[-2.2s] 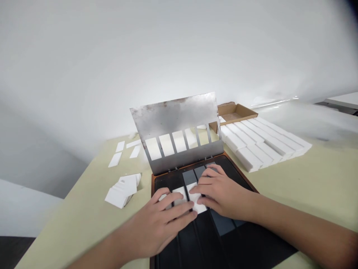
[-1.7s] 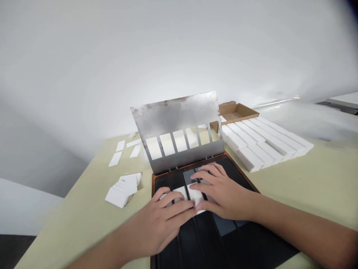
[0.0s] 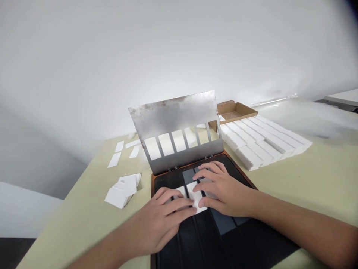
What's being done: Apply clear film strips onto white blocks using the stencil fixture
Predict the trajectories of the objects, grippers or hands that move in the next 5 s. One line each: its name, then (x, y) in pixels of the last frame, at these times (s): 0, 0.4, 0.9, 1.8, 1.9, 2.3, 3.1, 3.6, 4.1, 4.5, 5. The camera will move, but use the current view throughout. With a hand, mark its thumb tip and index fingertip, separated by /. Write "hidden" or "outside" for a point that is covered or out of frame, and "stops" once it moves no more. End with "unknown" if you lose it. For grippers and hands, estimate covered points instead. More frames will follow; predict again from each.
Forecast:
right hand: (198, 202)/(196, 196) (198, 201)/(196, 196) (198, 208)/(193, 191) (198, 207)/(192, 187) (197, 205)/(189, 178) (197, 202)/(188, 187) (195, 190)/(185, 180) (196, 183)/(194, 188) (195, 191)/(194, 196) (197, 192)/(195, 199) (197, 193)/(197, 199)

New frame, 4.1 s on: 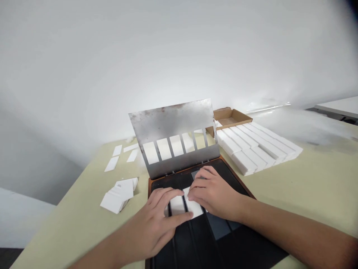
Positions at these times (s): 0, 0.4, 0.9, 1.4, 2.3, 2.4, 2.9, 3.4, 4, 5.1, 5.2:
clear film strip: (193, 203) (192, 205) (192, 204) (192, 204) (201, 195) stops
clear film strip: (218, 225) (218, 225) (218, 225) (218, 225) (218, 225) (218, 225) (218, 225) (218, 225) (210, 199) stops
left hand: (169, 221)/(193, 215) (169, 221)/(194, 216) (169, 220)/(193, 217) (169, 221)/(193, 218) (192, 207)/(199, 202) (192, 202)/(199, 197) (188, 198)/(198, 197) (199, 210)/(208, 202) (196, 211)/(205, 205) (198, 222)/(210, 220) (198, 222)/(212, 219)
right hand: (192, 197)/(191, 202) (194, 197)/(192, 204) (193, 198)/(193, 204) (192, 200)/(193, 206) (209, 194)/(211, 198) (209, 194)/(211, 198) (210, 194)/(211, 198) (211, 195)/(209, 198) (216, 230)/(201, 197) (208, 197)/(198, 192) (208, 195)/(198, 192)

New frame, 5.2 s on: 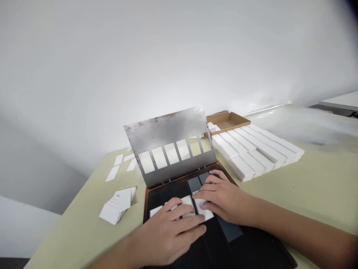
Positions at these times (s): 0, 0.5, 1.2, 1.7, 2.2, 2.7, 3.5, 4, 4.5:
left hand: (193, 233)/(207, 230) (192, 230)/(208, 225) (193, 228)/(209, 222) (191, 229)/(208, 223) (190, 227)/(208, 222) stops
right hand: (204, 204)/(194, 201) (205, 204)/(196, 204) (203, 206)/(195, 200) (202, 204)/(194, 188) stops

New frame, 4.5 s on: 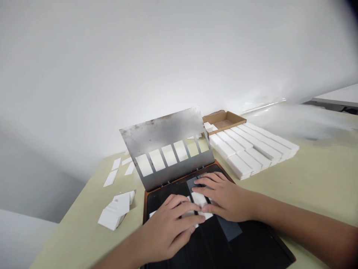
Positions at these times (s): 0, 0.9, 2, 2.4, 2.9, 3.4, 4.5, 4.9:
clear film strip: (201, 203) (201, 202) (202, 205) (202, 206) (201, 207) (202, 207) (198, 196) (198, 196)
clear film strip: (230, 229) (230, 229) (230, 229) (230, 229) (230, 229) (230, 229) (230, 229) (216, 201)
left hand: (190, 226)/(207, 221) (189, 226)/(206, 220) (188, 224)/(206, 219) (189, 225)/(205, 220) (189, 225)/(205, 220) (188, 224)/(206, 221) (215, 209)/(214, 201) (211, 208)/(216, 203)
right hand: (204, 210)/(193, 192) (203, 206)/(194, 188) (201, 195)/(191, 187) (202, 198)/(199, 201) (203, 200)/(199, 203) (202, 202)/(199, 203) (223, 184)/(209, 181) (225, 234)/(204, 191)

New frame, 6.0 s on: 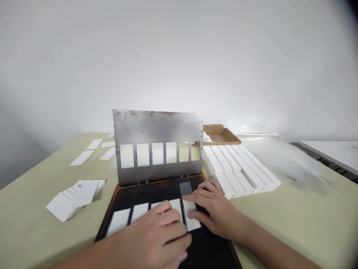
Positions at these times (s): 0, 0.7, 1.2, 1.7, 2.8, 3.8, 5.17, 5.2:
left hand: (186, 250)/(192, 242) (187, 234)/(194, 226) (182, 227)/(185, 226) (184, 233)/(191, 226) (183, 237)/(188, 231) (180, 235)/(189, 232) (181, 232)/(190, 232) (181, 232)/(190, 232)
right hand: (190, 214)/(183, 200) (201, 213)/(182, 202) (192, 211)/(180, 204) (195, 205)/(181, 204) (189, 211)/(180, 194) (191, 208)/(183, 200) (193, 210)/(188, 214) (193, 209)/(189, 214)

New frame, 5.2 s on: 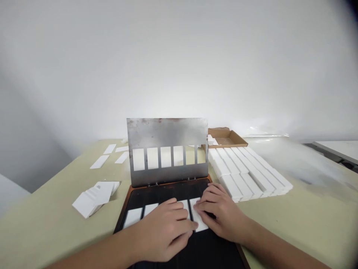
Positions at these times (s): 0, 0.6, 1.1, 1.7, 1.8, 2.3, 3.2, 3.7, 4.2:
left hand: (189, 231)/(198, 232) (188, 231)/(196, 232) (188, 231)/(196, 233) (187, 232)/(195, 232) (187, 231)/(195, 232) (187, 229)/(198, 228) (188, 223)/(194, 223) unknown
right hand: (200, 210)/(196, 214) (201, 211)/(196, 214) (200, 215)/(195, 217) (200, 216)/(194, 216) (200, 216)/(194, 217) (202, 215)/(195, 216) (210, 206)/(194, 199) (213, 205)/(199, 197) (214, 201)/(201, 192)

